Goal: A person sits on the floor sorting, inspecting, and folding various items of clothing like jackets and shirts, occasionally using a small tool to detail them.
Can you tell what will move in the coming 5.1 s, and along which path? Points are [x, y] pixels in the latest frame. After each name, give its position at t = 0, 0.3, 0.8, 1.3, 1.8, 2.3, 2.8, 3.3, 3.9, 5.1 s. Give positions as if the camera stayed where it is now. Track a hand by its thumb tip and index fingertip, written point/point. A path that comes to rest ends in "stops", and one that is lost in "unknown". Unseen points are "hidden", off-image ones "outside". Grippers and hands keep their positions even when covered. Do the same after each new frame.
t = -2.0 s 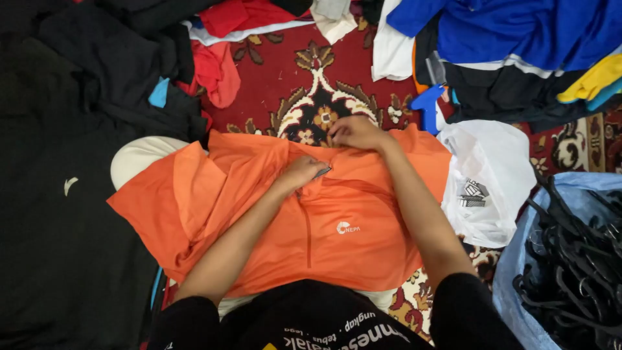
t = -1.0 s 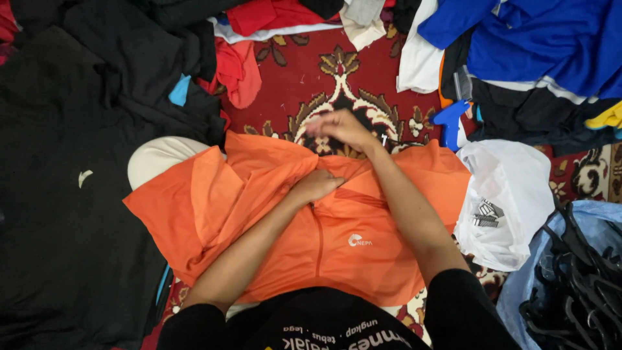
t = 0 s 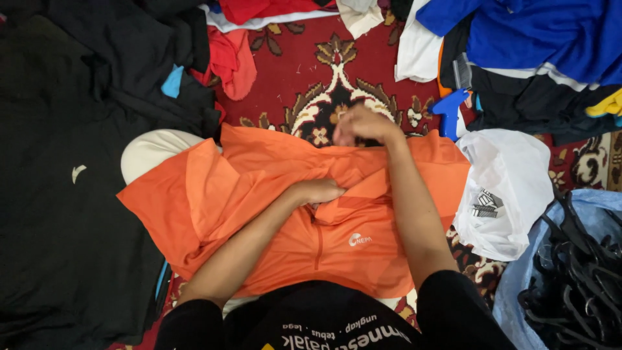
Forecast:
right hand: [341, 139]/[334, 137] [341, 123]/[328, 114] [328, 145]/[329, 142] [327, 138]/[336, 123] [327, 145]/[330, 131] [320, 107]/[317, 103] [336, 83]/[324, 100] [323, 97]/[313, 128] [354, 69]/[324, 93] [351, 73]/[327, 102]

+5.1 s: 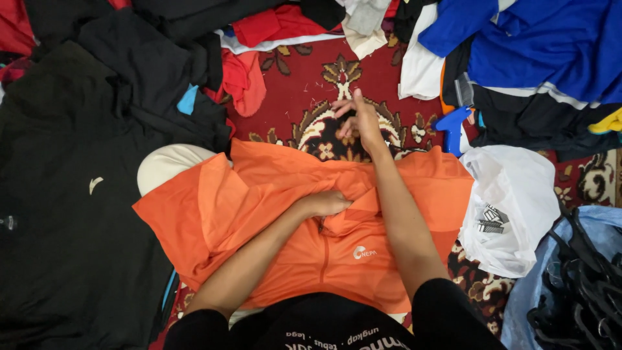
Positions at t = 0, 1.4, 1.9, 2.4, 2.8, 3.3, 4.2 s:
right hand: [360, 89]/[336, 117] [295, 128]/[302, 91] [284, 116]/[293, 78] [322, 66]/[341, 39] [310, 89]/[327, 61] [336, 94]/[357, 70] [334, 106]/[328, 82]

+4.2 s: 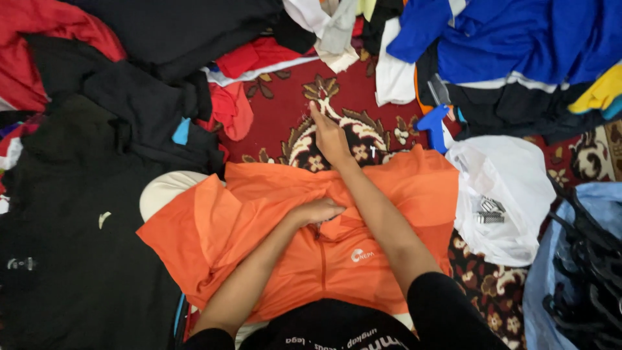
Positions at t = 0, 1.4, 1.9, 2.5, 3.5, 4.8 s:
orange zip-neck shirt: [313, 239] [314, 237] [313, 239] [319, 252] [322, 226] [323, 227]
left hand: [343, 209]/[336, 220] [343, 212]/[336, 220] [325, 168]/[323, 150] [214, 247]/[204, 221] [192, 230]/[158, 246] [157, 229]/[173, 240]
right hand: [319, 124]/[310, 104] [310, 125]/[318, 102] [368, 141]/[365, 134] [410, 214]/[419, 195] [448, 206]/[454, 249] [475, 201]/[465, 205]

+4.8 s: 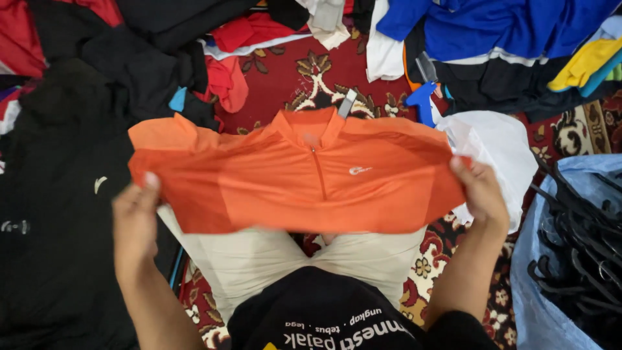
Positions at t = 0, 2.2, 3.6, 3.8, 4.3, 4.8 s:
orange zip-neck shirt: [311, 181] outside [128, 265] [120, 109] stops
left hand: [148, 181]/[163, 195] outside outside [104, 321]/[71, 326] [134, 201]/[103, 192] [117, 154]/[106, 146]
right hand: [456, 164]/[448, 169] outside [195, 155]/[178, 131] [177, 139]/[151, 113] [148, 96]/[138, 73] [210, 131]/[198, 115]

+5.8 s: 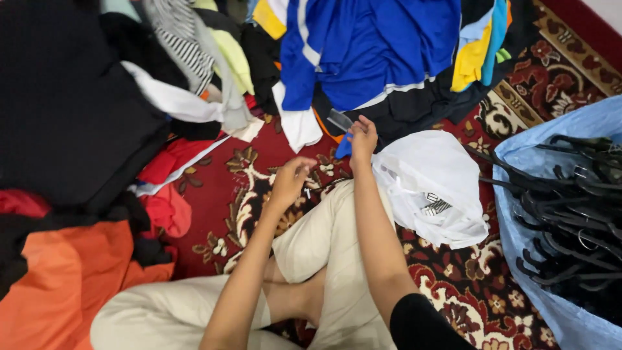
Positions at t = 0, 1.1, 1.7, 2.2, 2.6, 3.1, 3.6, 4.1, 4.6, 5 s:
blue shirt with white stripes: [374, 47] [354, 80] [301, 115] [275, 155] [258, 165] [278, 227] [317, 299] [319, 312] [325, 304] [321, 311]
left hand: [307, 169]/[317, 163] [294, 95]/[327, 101] [253, 116]/[285, 106] [257, 158]/[249, 150] [123, 187]/[103, 180] outside/[39, 348] outside outside [286, 270]/[275, 269] [279, 284]/[275, 264]
right hand: [354, 127]/[360, 117] [340, 180]/[336, 178] [378, 108]/[368, 105] [341, 129]/[355, 94] [373, 113]/[377, 92] [433, 194]/[435, 179] [420, 298]/[410, 284] [400, 274]/[418, 270] [283, 263]/[276, 259] [286, 278]/[280, 273]

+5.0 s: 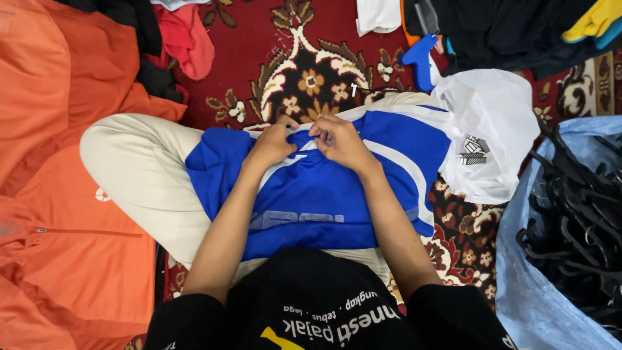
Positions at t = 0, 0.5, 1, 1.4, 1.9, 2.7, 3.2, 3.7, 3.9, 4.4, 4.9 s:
left hand: [295, 150]/[295, 128] [303, 143]/[304, 136] [298, 138]/[298, 129] [297, 133]/[299, 119] [301, 128]/[304, 112] [294, 134]/[294, 129] [306, 135]/[302, 129] [301, 120]/[298, 116] [303, 117]/[301, 118] [308, 113]/[309, 106] [308, 121]/[307, 101]
right hand: [317, 144]/[313, 135] [311, 148]/[302, 123] [306, 144]/[305, 129] [307, 138]/[308, 123] [306, 140]/[305, 130] [321, 132]/[323, 129] [310, 115]/[304, 109] [328, 129]/[344, 127] [353, 104]/[379, 112] [312, 134]/[310, 129] [313, 131]/[313, 130]

